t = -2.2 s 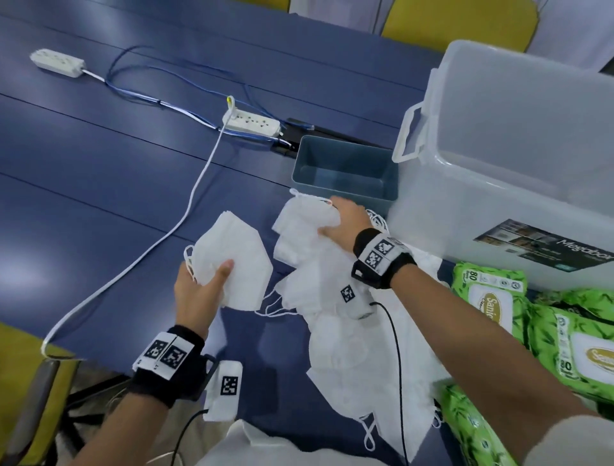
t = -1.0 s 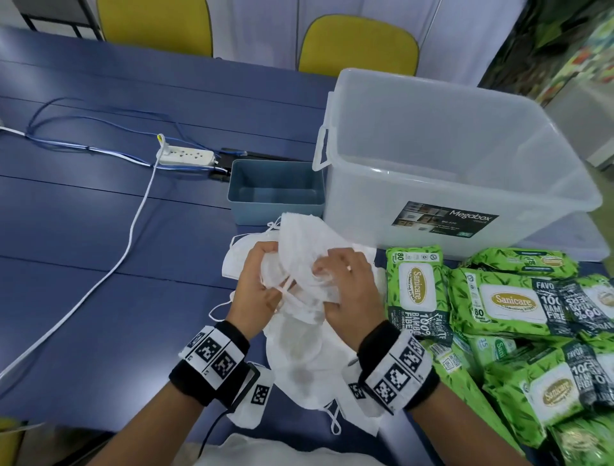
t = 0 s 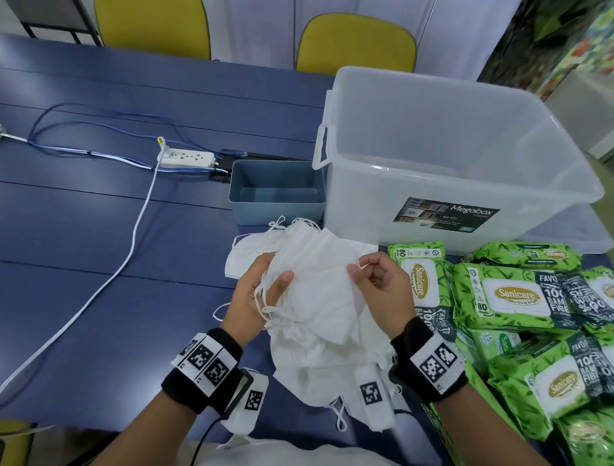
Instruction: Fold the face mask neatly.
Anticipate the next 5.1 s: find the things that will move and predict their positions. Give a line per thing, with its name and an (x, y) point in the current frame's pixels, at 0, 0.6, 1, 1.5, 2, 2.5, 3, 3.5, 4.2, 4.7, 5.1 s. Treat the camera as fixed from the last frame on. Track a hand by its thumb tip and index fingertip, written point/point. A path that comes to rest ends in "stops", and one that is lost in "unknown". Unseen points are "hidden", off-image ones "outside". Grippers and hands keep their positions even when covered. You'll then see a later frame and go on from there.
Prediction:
stack of white folded face masks: (313, 282) (307, 282) (317, 285) (323, 280) (309, 280) (310, 291) (301, 286) (290, 295) (305, 293) (307, 298) (292, 262)
left hand: (286, 272)/(291, 266) (283, 264)/(295, 279) (295, 275)/(307, 265) (283, 298)/(298, 266) (306, 299)/(281, 240) (307, 317)/(293, 262) (305, 307)/(284, 251) (305, 313)/(278, 261) (297, 309)/(285, 287) (302, 312)/(291, 290) (291, 265)/(248, 235)
right hand: (349, 266)/(359, 267) (324, 279)/(338, 254) (331, 290)/(347, 270) (348, 278)/(360, 255) (317, 297)/(336, 254) (303, 314)/(322, 261) (304, 310)/(308, 266) (311, 321)/(309, 287) (318, 307)/(324, 285) (319, 314)/(319, 289) (301, 276)/(306, 256)

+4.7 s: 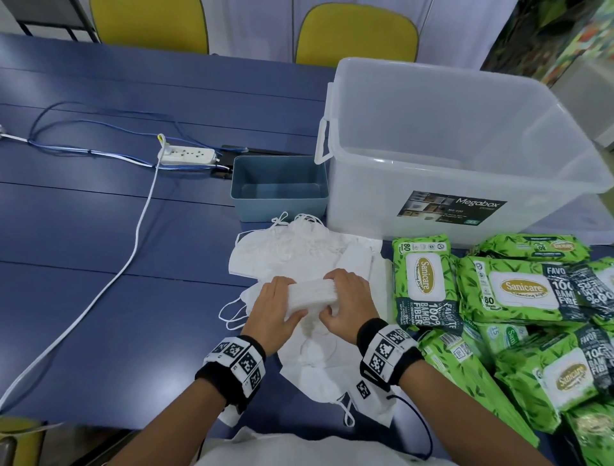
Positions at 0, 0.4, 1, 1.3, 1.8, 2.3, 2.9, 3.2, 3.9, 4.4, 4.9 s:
stack of white folded face masks: (312, 294) (296, 258) (207, 278) (198, 292) (207, 292) (245, 265) (320, 273) (321, 271) (376, 256) (373, 269) (384, 260)
bunch of white face masks: (284, 248) (284, 248) (266, 246) (254, 254) (264, 255) (338, 206) (373, 255) (375, 254) hidden hidden hidden
left hand: (307, 308)/(295, 287) (296, 261)/(252, 232) (205, 276)/(191, 274) (196, 289)/(183, 294) (204, 288)/(190, 293) (249, 264)/(224, 253) (335, 279)/(311, 243) (333, 268)/(313, 247) (357, 268)/(330, 249) (366, 284)/(340, 246) (364, 279)/(340, 244)
right hand: (324, 310)/(324, 285) (306, 273)/(310, 253) (245, 252)/(252, 240) (269, 257)/(251, 233) (276, 259)/(277, 248) (362, 206)/(364, 200) (388, 253)/(394, 239) (373, 262)/(388, 245) (372, 272)/(370, 258) (438, 235)/(439, 236) (417, 255)/(419, 235)

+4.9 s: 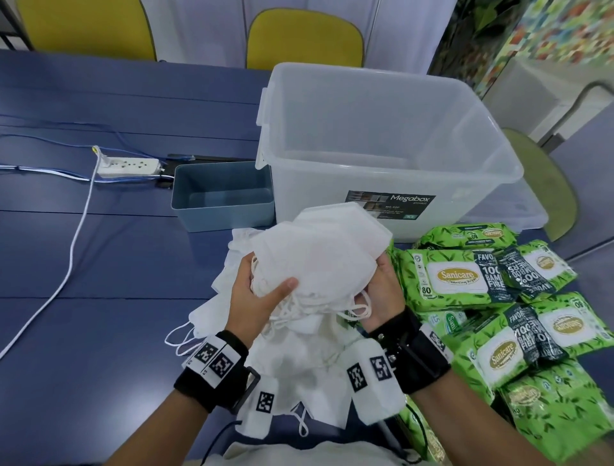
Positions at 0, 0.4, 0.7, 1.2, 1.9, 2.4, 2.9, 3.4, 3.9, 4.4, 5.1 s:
stack of white folded face masks: (315, 261) (287, 257) (319, 296) (289, 287) (317, 283) (307, 278) (311, 278) (325, 266) (316, 267) (326, 276) (320, 282)
left hand: (296, 281)/(272, 249) (273, 273)/(248, 243) (313, 311)/(297, 268) (279, 280)/(264, 248) (287, 270)/(290, 255) (304, 291)/(285, 260) (290, 273)/(287, 253) (283, 274)/(287, 258) (289, 272)/(277, 245) (289, 273)/(278, 264) (286, 290)/(294, 273)
right hand: (344, 254)/(347, 234) (387, 253)/(375, 273) (322, 308)/(332, 258) (392, 260)/(384, 250) (324, 279)/(342, 256) (319, 305)/(310, 277) (307, 294)/(312, 273) (336, 263)/(341, 249) (316, 263)/(340, 239) (342, 305)/(344, 276) (349, 303)/(343, 290)

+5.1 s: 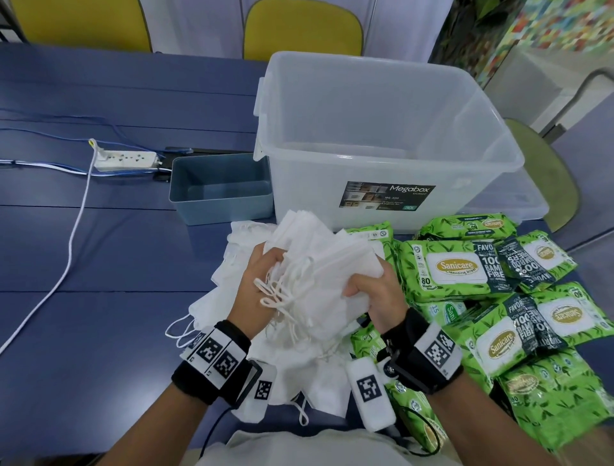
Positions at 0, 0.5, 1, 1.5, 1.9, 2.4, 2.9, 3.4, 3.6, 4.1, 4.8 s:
stack of white folded face masks: (319, 273) (289, 263) (309, 272) (310, 269) (309, 269) (293, 284) (305, 276) (305, 274) (304, 275) (305, 287) (298, 301)
left hand: (285, 281)/(293, 264) (273, 246)/(272, 251) (295, 273)/(292, 272) (314, 286)/(294, 255) (308, 296)/(273, 234) (307, 307)/(270, 244) (315, 298)/(277, 242) (322, 300)/(287, 240) (315, 304)/(275, 244) (298, 304)/(285, 266) (308, 326)/(290, 274)
right hand: (348, 293)/(341, 280) (346, 341)/(334, 331) (329, 280)/(335, 259) (330, 276)/(340, 246) (314, 295)/(332, 252) (302, 304)/(297, 262) (304, 304)/(318, 238) (308, 303)/(316, 233) (300, 304)/(327, 241) (309, 307)/(320, 276) (302, 332)/(294, 269)

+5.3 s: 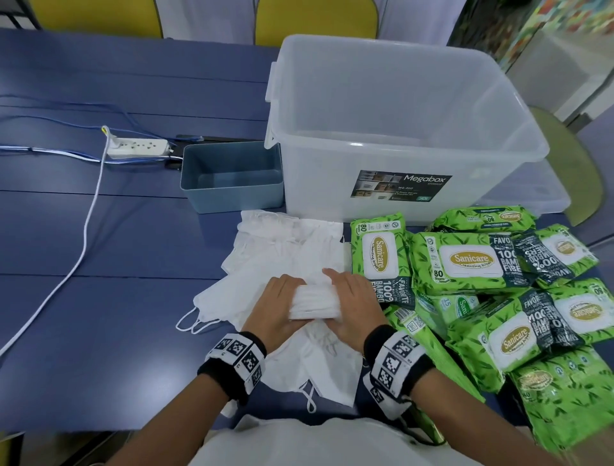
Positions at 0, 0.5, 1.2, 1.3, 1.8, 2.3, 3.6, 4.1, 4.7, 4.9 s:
stack of white folded face masks: (314, 301) (215, 281) (200, 291) (193, 288) (193, 274) (156, 272) (192, 264) (220, 281) (227, 273) (236, 279)
few white folded face masks: hidden (229, 257) (229, 257) (229, 257) (229, 257) (239, 280) (225, 259) (226, 272) hidden hidden
long white face mask: hidden hidden hidden hidden hidden hidden (243, 189) (229, 206) (294, 229) (272, 227)
left hand: (316, 315)/(307, 284) (225, 299)/(200, 298) (203, 311)/(179, 286) (198, 308)/(153, 273) (191, 273)/(188, 263) (147, 270)/(138, 260) (199, 273)/(186, 263) (197, 262)/(209, 262) (209, 282)/(200, 267) (218, 287)/(205, 265)
right hand: (323, 324)/(322, 276) (231, 292)/(226, 258) (212, 305)/(214, 277) (209, 306)/(215, 275) (184, 294)/(201, 274) (267, 273)/(264, 246) (267, 229)/(266, 224) (264, 230)/(272, 229) (315, 249)/(341, 233) (277, 237)/(292, 206)

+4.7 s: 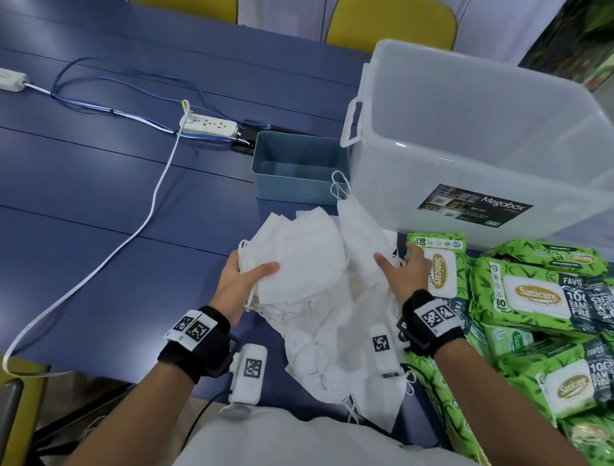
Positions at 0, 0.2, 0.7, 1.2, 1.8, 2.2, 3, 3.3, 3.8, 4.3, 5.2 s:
stack of white folded face masks: (293, 261) (304, 268) (310, 278) (316, 266) (309, 255) (318, 258) (314, 265) (319, 254) (307, 259) (308, 265) (313, 266)
left hand: (280, 267)/(264, 250) (292, 274)/(272, 249) (303, 280)/(281, 254) (273, 250)/(271, 253) (281, 247)/(271, 247) (282, 250)/(278, 248) (290, 252)/(286, 245) (284, 253)/(277, 245) (283, 252)/(287, 259) (274, 240)/(285, 246) (316, 298)/(297, 252)
right hand: (376, 254)/(402, 243) (352, 236)/(369, 208) (327, 267)/(331, 249) (361, 242)/(363, 238) (338, 260)/(349, 284) (344, 261)/(358, 259) (342, 259)/(342, 246) (368, 241)/(382, 234) (324, 265)/(335, 252) (318, 281)/(324, 251) (310, 303)/(340, 242)

